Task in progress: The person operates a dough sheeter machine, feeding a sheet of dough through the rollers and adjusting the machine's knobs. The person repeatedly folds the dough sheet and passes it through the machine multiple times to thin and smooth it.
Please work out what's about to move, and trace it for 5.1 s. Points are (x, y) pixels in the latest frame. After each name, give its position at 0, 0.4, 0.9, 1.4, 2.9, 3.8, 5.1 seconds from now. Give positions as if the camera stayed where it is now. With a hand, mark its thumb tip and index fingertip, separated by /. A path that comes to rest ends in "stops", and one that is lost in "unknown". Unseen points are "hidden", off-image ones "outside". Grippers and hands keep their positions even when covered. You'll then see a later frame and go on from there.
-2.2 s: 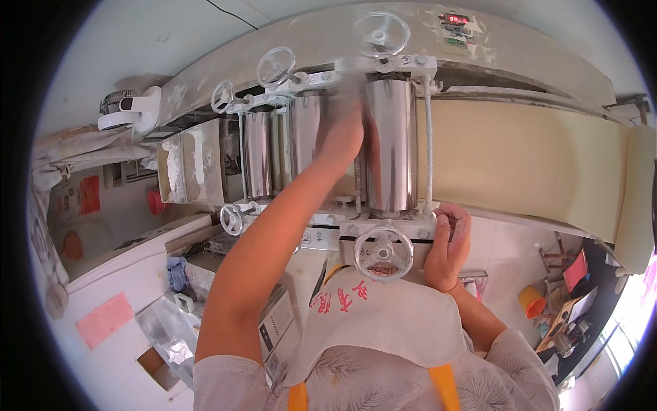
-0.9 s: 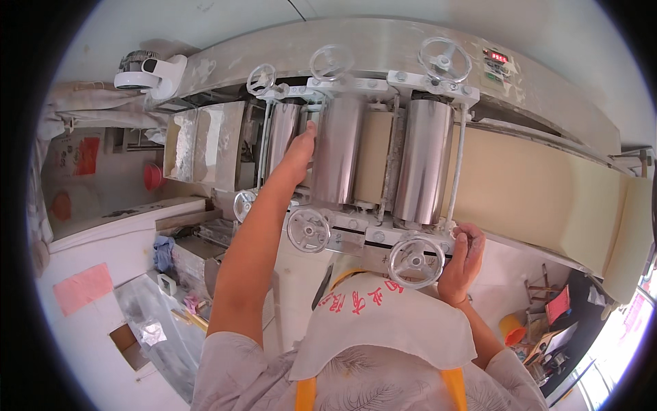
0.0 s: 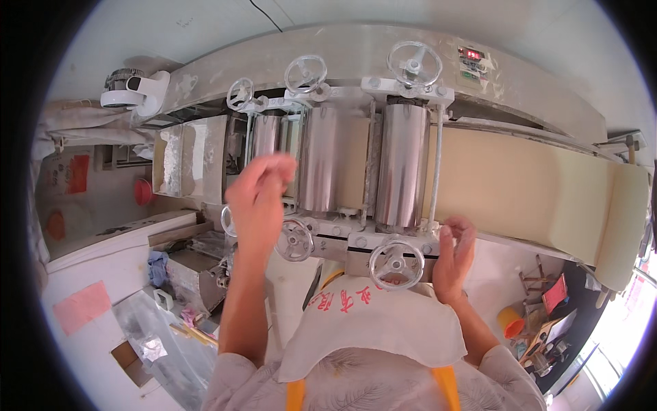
left hand: (271, 173)/(281, 166) (244, 268)/(246, 265) (245, 238)/(255, 233) (264, 246)/(269, 239) (269, 258)/(271, 257) (265, 233)/(269, 225) (266, 234)/(277, 234)
right hand: (447, 229)/(451, 218) (451, 101)/(472, 84) (387, 78)/(409, 42) (388, 90)/(399, 47) (414, 22)/outside (376, 271)/(382, 239) (458, 229)/(457, 220)

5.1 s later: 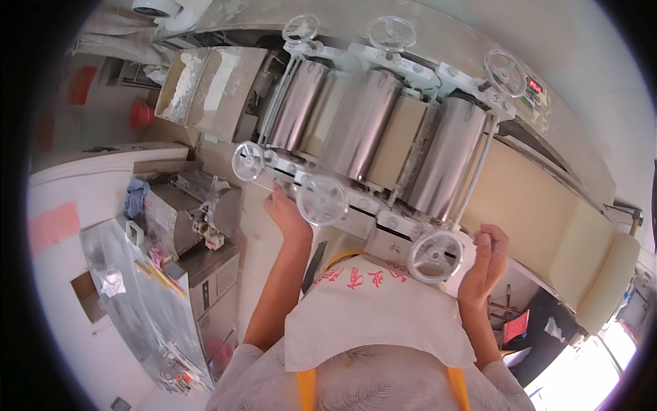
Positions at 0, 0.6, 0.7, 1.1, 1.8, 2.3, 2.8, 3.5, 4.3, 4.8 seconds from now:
right hand: (486, 238)/(485, 229) (485, 248)/(479, 246) (487, 248)/(480, 247) (489, 252)/(484, 247) (482, 245)/(477, 242) (480, 244)/(477, 243) (481, 242)/(475, 243) (482, 243)/(476, 241) (482, 242)/(477, 241) (486, 247)/(477, 241)

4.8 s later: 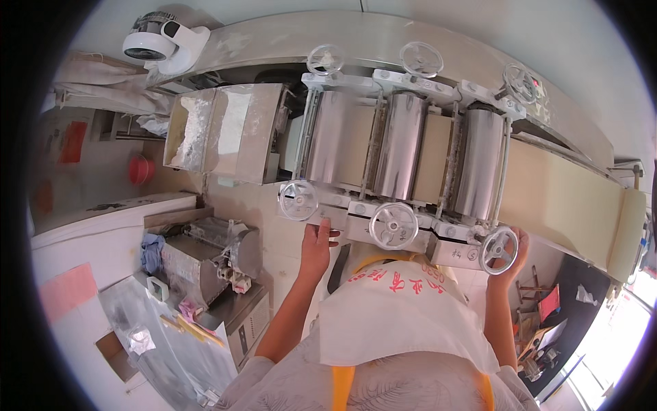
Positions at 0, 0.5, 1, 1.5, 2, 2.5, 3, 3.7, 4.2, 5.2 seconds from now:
left hand: (325, 220)/(327, 220) (339, 237)/(339, 248) (451, 147)/(435, 156) (456, 135)/(434, 142) (449, 134)/(423, 142) (450, 141)/(429, 149) (458, 174)/(448, 172) (388, 269)/(395, 264) (370, 264)/(372, 256) (368, 276)/(368, 264)
right hand: (520, 234)/(511, 231) (516, 232)/(510, 232) (514, 230)/(508, 230) (513, 231)/(508, 232) (512, 232)/(507, 232) (511, 232)/(506, 232) (537, 207)/(541, 202) (513, 113)/(500, 61) (509, 122)/(499, 70) (508, 108)/(499, 80)

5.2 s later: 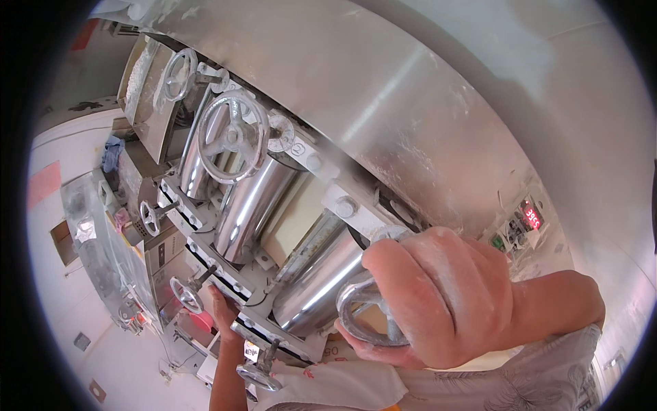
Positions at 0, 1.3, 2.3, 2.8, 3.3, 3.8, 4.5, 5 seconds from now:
silver spoked handwheel: (380, 308) (400, 305) stops
left hand: (212, 288)/(222, 274) (214, 274)/(240, 274) (217, 273)/(239, 266) (217, 274)/(238, 263) (215, 275)/(241, 261) (218, 275)/(238, 260) (224, 277)/(239, 267) (205, 261)/(218, 262)
right hand: (355, 302)/(385, 248) (273, 387)/(251, 359) (269, 364)/(250, 350) (281, 370)/(249, 353) (287, 371)/(250, 355) (273, 354)/(278, 347) (270, 300)/(276, 293) (249, 181)/(299, 107)

